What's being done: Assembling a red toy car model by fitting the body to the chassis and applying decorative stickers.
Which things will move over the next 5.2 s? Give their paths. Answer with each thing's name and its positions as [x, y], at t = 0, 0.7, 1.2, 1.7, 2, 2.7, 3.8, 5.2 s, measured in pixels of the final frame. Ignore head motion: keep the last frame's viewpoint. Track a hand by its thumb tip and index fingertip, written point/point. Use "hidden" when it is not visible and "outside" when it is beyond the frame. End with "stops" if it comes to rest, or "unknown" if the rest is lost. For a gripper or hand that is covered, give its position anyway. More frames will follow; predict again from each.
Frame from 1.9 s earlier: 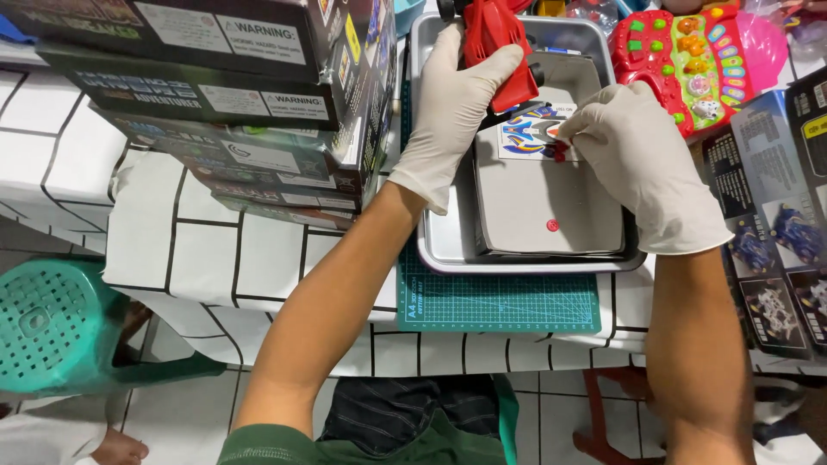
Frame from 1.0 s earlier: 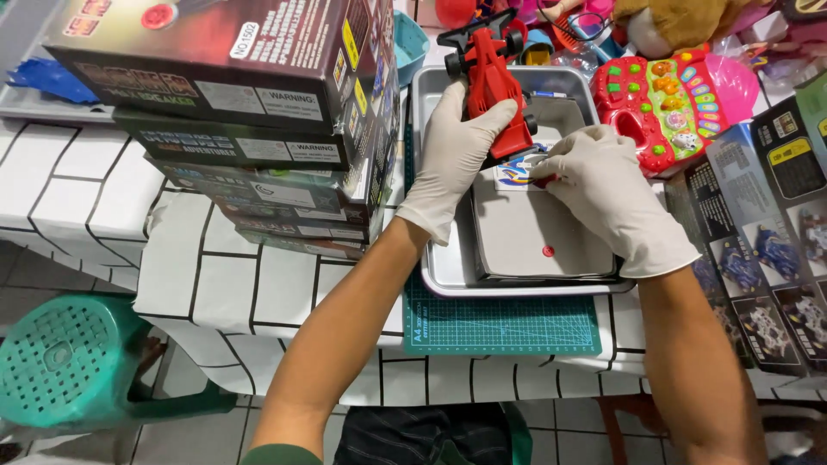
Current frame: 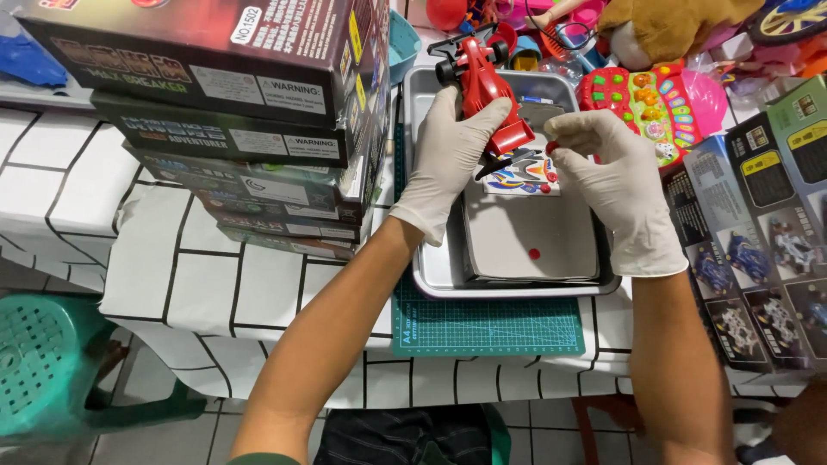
red toy car: [488, 98] [492, 97] [491, 96] [493, 94] [491, 93] [493, 95] [522, 134] [533, 150]
small red roller: [552, 149] [545, 153] [547, 153] [545, 154] [548, 155] [551, 157] [545, 211] [535, 228]
left hand: [506, 100]/[489, 102] [511, 100]/[478, 83] [512, 98]/[477, 79] [514, 98]/[483, 75] [509, 98]/[480, 75] [511, 98]/[484, 81] [538, 140]/[520, 129] [557, 162]/[540, 146]
right hand: [557, 156]/[556, 127] [541, 158]/[536, 134] [545, 153]/[538, 133] [542, 159]/[537, 134] [544, 159]/[537, 134] [549, 160]/[544, 126] [590, 147]/[588, 127] [578, 109]/[575, 85]

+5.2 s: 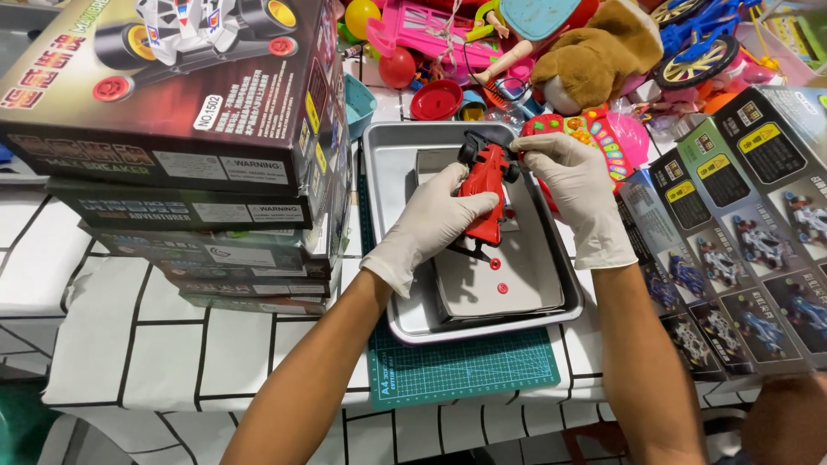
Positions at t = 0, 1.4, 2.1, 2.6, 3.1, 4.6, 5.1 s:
red toy car: [485, 191] [453, 159] [450, 151] [467, 110] [455, 117] [484, 164] [513, 212]
small red roller: [495, 264] [503, 189] [510, 167] [529, 116] [516, 122] [534, 217] [531, 282]
small red roller: [509, 214] hidden [504, 203] [518, 169] [495, 182] [475, 231] [464, 255]
small red roller: [501, 288] [501, 288] [501, 288] [501, 288] [501, 288] hidden [509, 139]
left hand: [507, 201]/[492, 187] [462, 150]/[433, 133] [461, 145]/[437, 132] [478, 122]/[446, 108] [476, 118]/[441, 104] [486, 153]/[479, 155] [517, 201]/[508, 170]
right hand: [521, 152]/[515, 132] [529, 177]/[530, 163] [506, 208]/[506, 189] [507, 174]/[510, 150] [487, 184]/[491, 163] [532, 288]/[521, 266] [506, 144]/[505, 120]

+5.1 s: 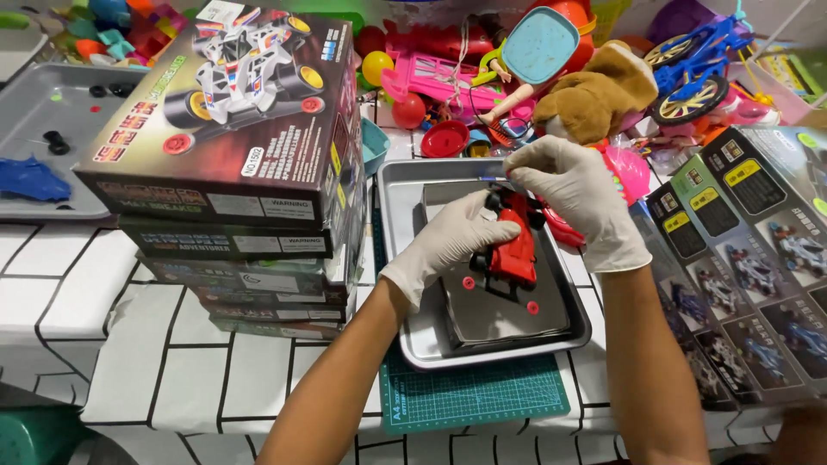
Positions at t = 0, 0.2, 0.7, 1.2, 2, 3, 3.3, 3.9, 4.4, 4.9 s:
red toy car: [513, 240] [516, 249] [514, 255] stops
small red roller: [532, 307] [526, 320] [519, 325] [517, 327] [508, 329] stops
small red roller: [508, 174] [509, 187] [505, 195] [508, 197] [507, 199] [503, 198] [504, 199] [508, 203] [511, 199] [506, 205]
left hand: [516, 231]/[508, 202] [522, 240]/[508, 199] [523, 246]/[517, 208] [532, 255]/[520, 202] [526, 250]/[508, 203] [519, 252]/[503, 203] [520, 254]/[502, 205] [529, 260]/[516, 216] [528, 256]/[511, 208] [518, 252]/[525, 220]
right hand: [503, 179]/[501, 158] [504, 192]/[500, 173] [499, 194]/[496, 180] [506, 197]/[500, 183] [504, 199]/[499, 189] [501, 197]/[501, 187] [500, 197]/[493, 186] [505, 200]/[497, 188] [506, 191]/[494, 175] [509, 203]/[504, 199]

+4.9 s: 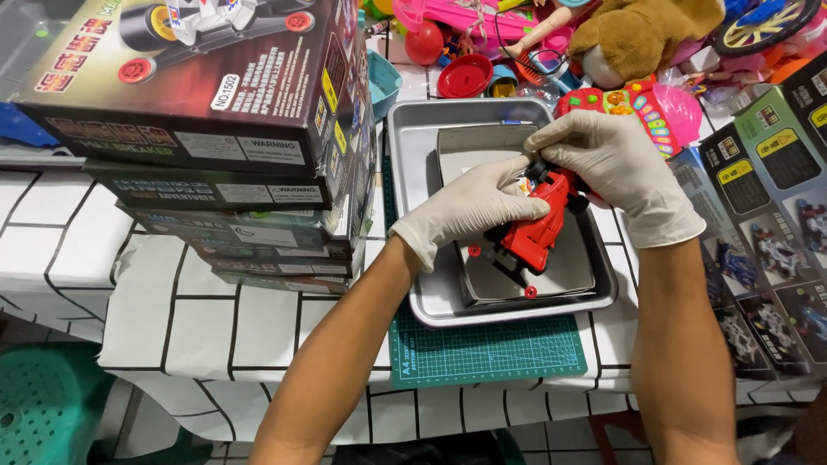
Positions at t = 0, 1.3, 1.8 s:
red toy car: [539, 217] [533, 192] [519, 199]
small red roller: [531, 292] [543, 263] [541, 254]
small red roller: [474, 249] [478, 240] [491, 246]
small red roller: [535, 152] [521, 127] [490, 141]
left hand: [546, 207]/[556, 171] [537, 188]/[517, 144] [533, 199]/[467, 162]
right hand: [539, 150]/[533, 146] [566, 124]/[562, 90] [539, 145]/[538, 132]

